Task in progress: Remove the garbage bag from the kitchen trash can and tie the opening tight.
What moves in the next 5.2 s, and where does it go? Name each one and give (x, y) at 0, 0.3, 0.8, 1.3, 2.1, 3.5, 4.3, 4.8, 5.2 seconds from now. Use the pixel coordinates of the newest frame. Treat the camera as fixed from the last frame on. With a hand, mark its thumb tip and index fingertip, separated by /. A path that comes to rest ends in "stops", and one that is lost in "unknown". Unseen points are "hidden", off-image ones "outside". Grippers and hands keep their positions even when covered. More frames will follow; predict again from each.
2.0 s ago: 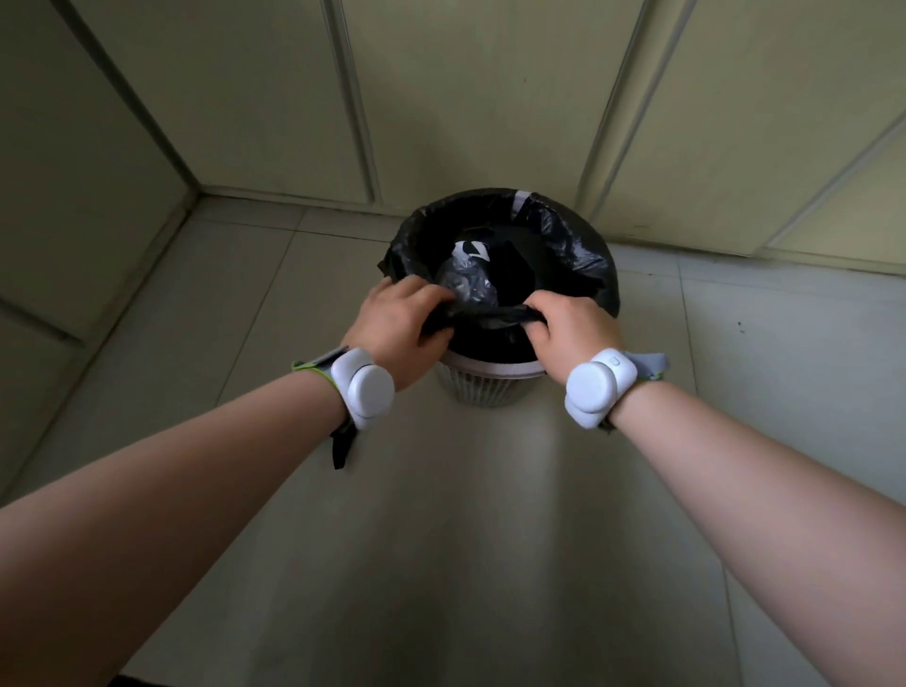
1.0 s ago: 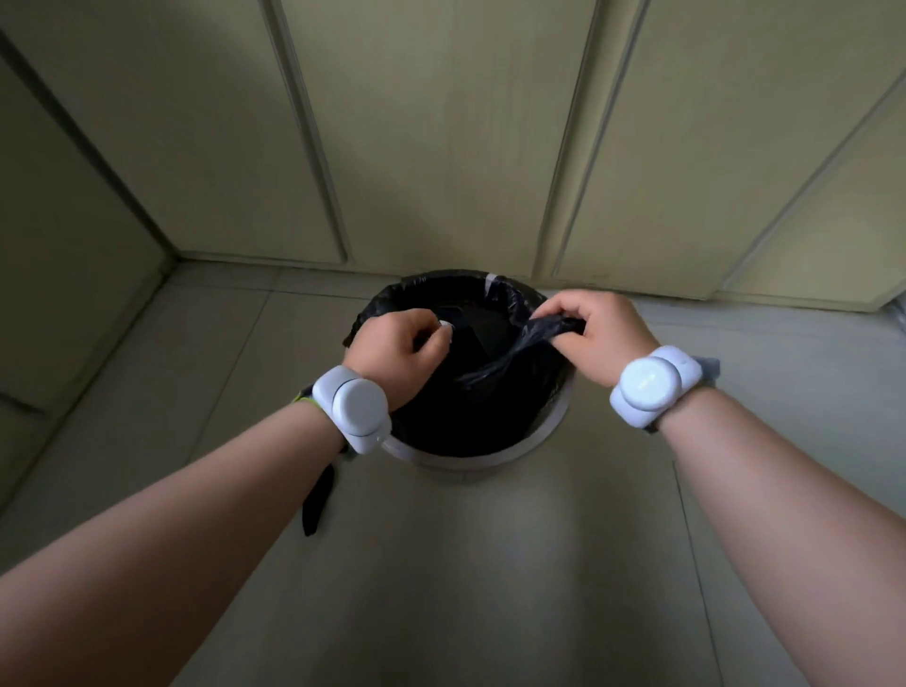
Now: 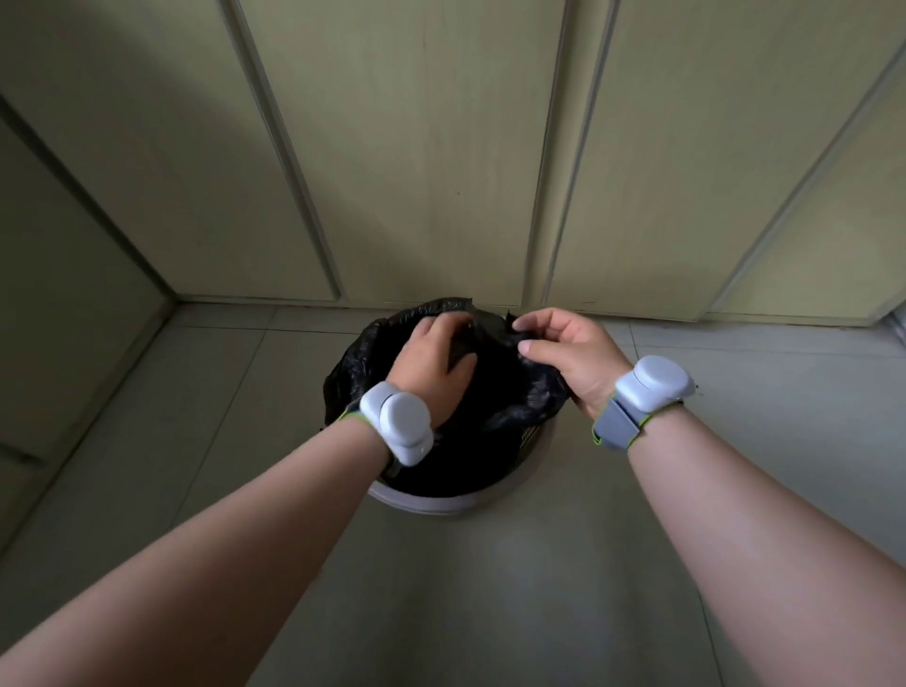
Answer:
filled black garbage bag: (460, 404) (464, 410) (444, 412) (418, 412) (396, 395) (421, 417) (422, 426) (431, 432) (439, 438)
left hand: (471, 355)/(469, 317) (496, 346)/(486, 327) (437, 340)/(430, 313) (324, 394)/(347, 428) (304, 252)/(317, 227) (402, 278)/(425, 320) (416, 323)/(437, 322) (402, 355)/(438, 322) (429, 349)/(453, 335)
right hand: (517, 350)/(515, 331) (541, 315)/(528, 298) (473, 328)/(471, 327) (423, 358)/(443, 385) (443, 240)/(449, 241) (439, 280)/(416, 273) (429, 318)/(433, 327) (425, 294)/(418, 309) (437, 290)/(445, 300)

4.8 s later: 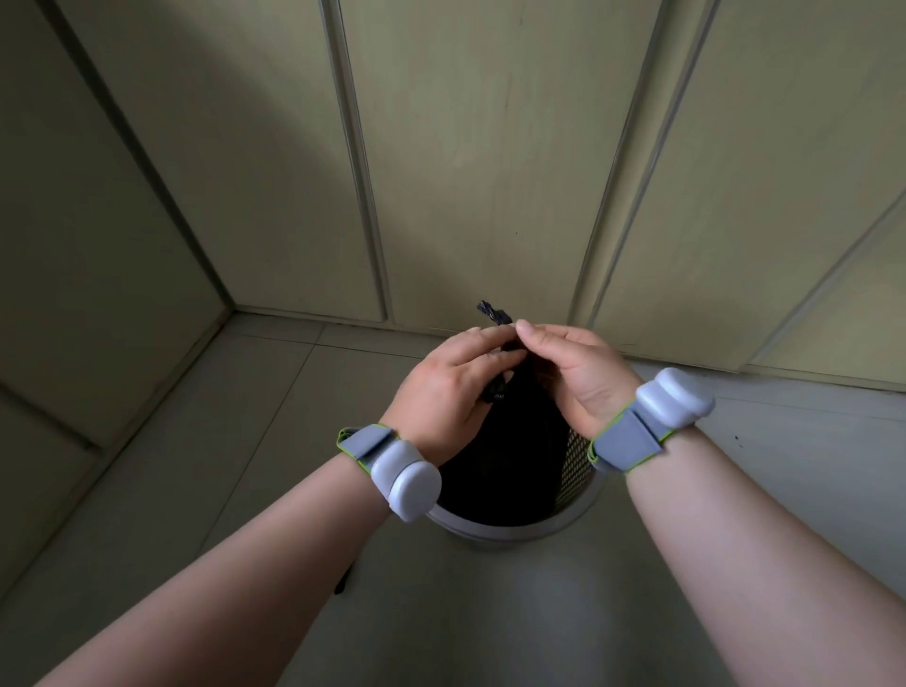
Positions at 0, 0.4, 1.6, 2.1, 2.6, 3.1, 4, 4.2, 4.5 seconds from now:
filled black garbage bag: (505, 453) (512, 460) (490, 452) (493, 457) (486, 464) (501, 468) (502, 475) (500, 477) (494, 468)
left hand: (485, 378)/(517, 351) (512, 375)/(531, 364) (450, 386)/(440, 404) (438, 419)/(425, 434) (468, 332)/(485, 341) (493, 408)/(506, 403) (506, 402)/(521, 420) (497, 401)/(491, 429) (465, 386)/(491, 429)
right hand: (512, 325)/(496, 337) (518, 321)/(527, 332) (524, 385)/(525, 385) (551, 423)/(564, 429) (477, 405)/(472, 380) (497, 361)/(490, 376) (509, 352)/(505, 305) (517, 411)/(478, 382) (516, 397)/(526, 410)

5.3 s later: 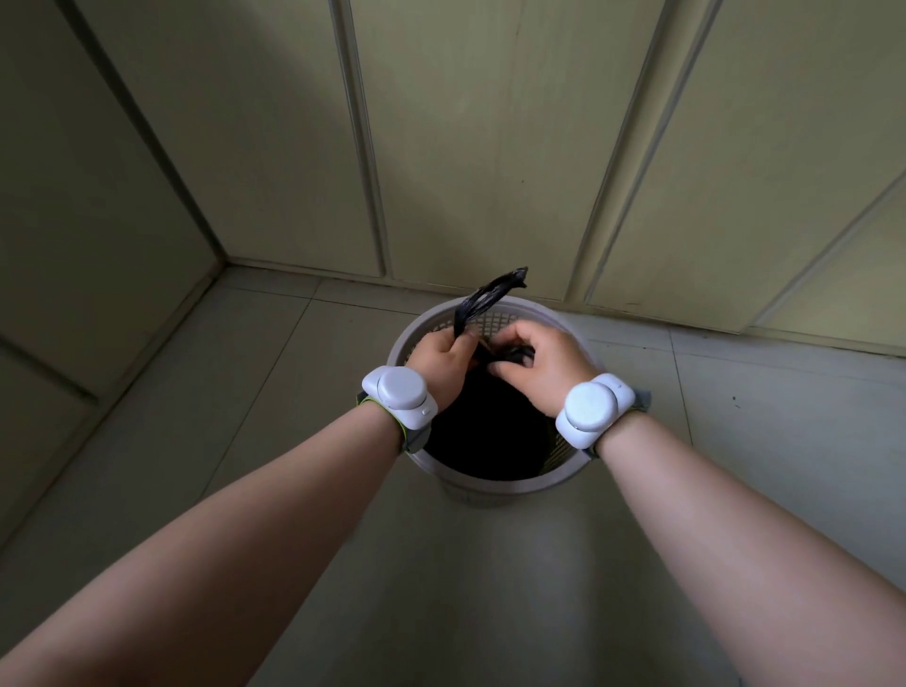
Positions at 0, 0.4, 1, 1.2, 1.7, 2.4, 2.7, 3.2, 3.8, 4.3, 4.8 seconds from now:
left hand: (474, 325)/(485, 345) (482, 328)/(484, 335) (475, 354)/(475, 339) (476, 355)/(478, 337) (492, 367)/(489, 354) (463, 386)/(455, 395) (452, 384)/(441, 391) (459, 338)/(465, 349) (481, 340)/(491, 324) (512, 357)/(504, 353) (481, 332)/(494, 351)
right hand: (491, 365)/(488, 348) (492, 347)/(495, 343) (488, 361)/(474, 353) (492, 361)/(486, 356) (495, 351)/(502, 358) (510, 370)/(526, 379) (523, 374)/(536, 386) (520, 367)/(525, 377) (525, 345)/(533, 370) (498, 297)/(520, 333) (500, 353)/(494, 339)

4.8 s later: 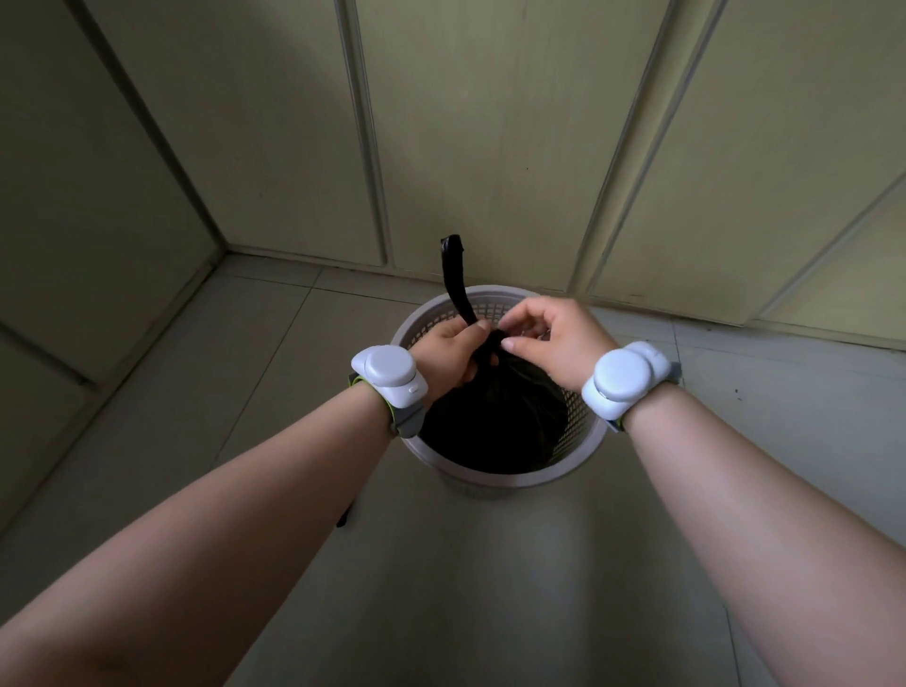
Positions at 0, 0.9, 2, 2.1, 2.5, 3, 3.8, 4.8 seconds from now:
left hand: (484, 320)/(497, 339) (476, 326)/(487, 341) (492, 356)/(481, 338) (488, 354)/(483, 341) (484, 357)/(478, 347) (475, 353)/(477, 339) (480, 357)/(476, 362) (466, 358)/(465, 354)
right hand: (503, 342)/(498, 327) (498, 349)/(496, 343) (501, 345)/(497, 336) (500, 343)/(493, 338) (498, 363)/(486, 352) (488, 364)/(486, 373) (505, 354)/(505, 341) (497, 367)/(487, 329)

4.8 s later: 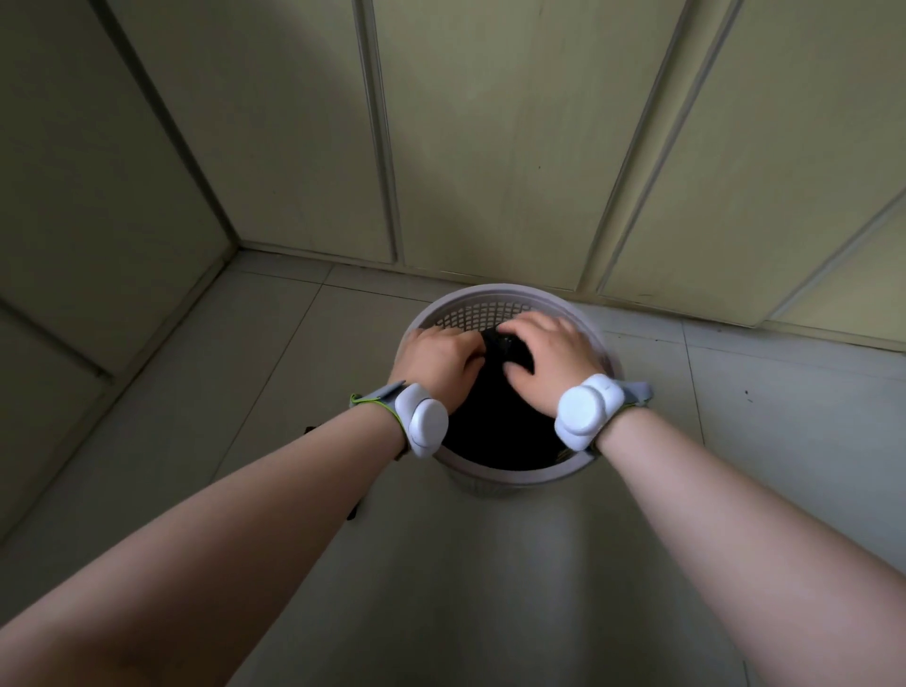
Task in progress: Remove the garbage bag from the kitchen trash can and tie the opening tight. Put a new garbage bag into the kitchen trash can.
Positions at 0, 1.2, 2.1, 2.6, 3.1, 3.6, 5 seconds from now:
filled black garbage bag: (501, 411) (663, 269) (669, 437) (754, 406) stops
empty crumpled black garbage bag: (353, 510) (353, 510) (353, 510) (353, 510) (353, 510) (329, 461) (523, 307)
left hand: (478, 353)/(477, 349) (673, 266)/(610, 183) (710, 393)/(704, 330) (498, 349)/(489, 292) (311, 454)/(305, 402) (330, 480)/(334, 439) (474, 261)/(476, 273)
right hand: (509, 362)/(499, 325) (838, 134)/(792, 94) (779, 389)/(775, 346) (549, 313)/(560, 254) (331, 450)/(326, 399) (358, 501)/(359, 458) (530, 309)/(532, 309)

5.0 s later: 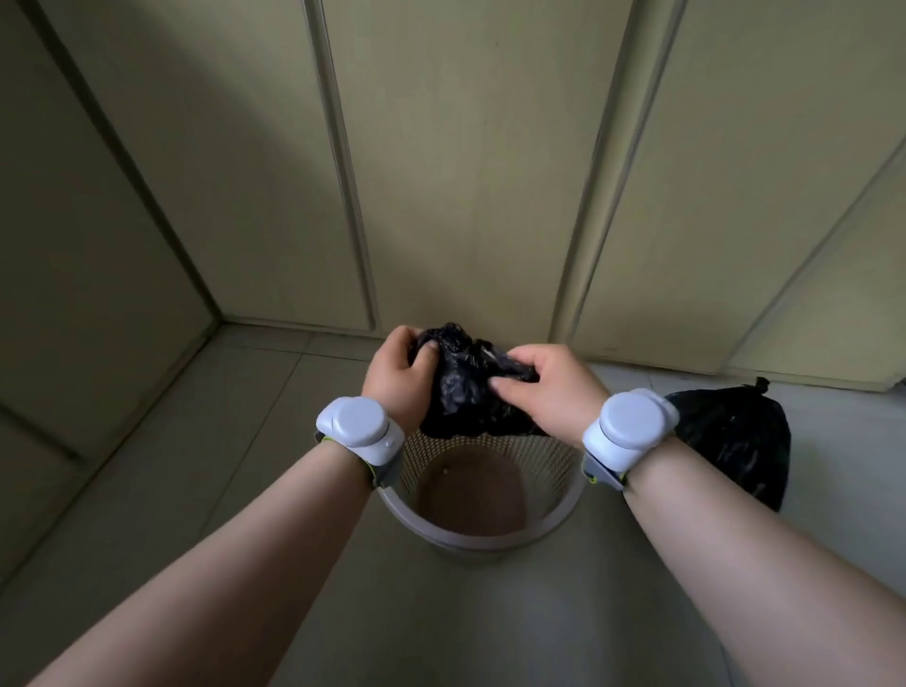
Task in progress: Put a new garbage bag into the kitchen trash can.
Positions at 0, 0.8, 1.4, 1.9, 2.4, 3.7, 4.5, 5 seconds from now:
empty crumpled black garbage bag: (467, 385) (477, 373) (489, 361) (491, 372) (448, 356) (438, 375) (427, 407) (442, 393)
left hand: (434, 337)/(435, 348) (443, 344)/(443, 352) (430, 345)/(439, 366) (451, 368)/(451, 359) (399, 338)/(431, 318) (390, 329)/(414, 334) (406, 338)/(423, 356) (385, 348)/(391, 359)
right hand: (486, 379)/(486, 380) (559, 326)/(542, 316) (518, 328)/(526, 330) (511, 337)/(518, 319) (526, 341)/(508, 331) (491, 345)/(501, 287) (528, 330)/(526, 336) (583, 299)/(601, 287)

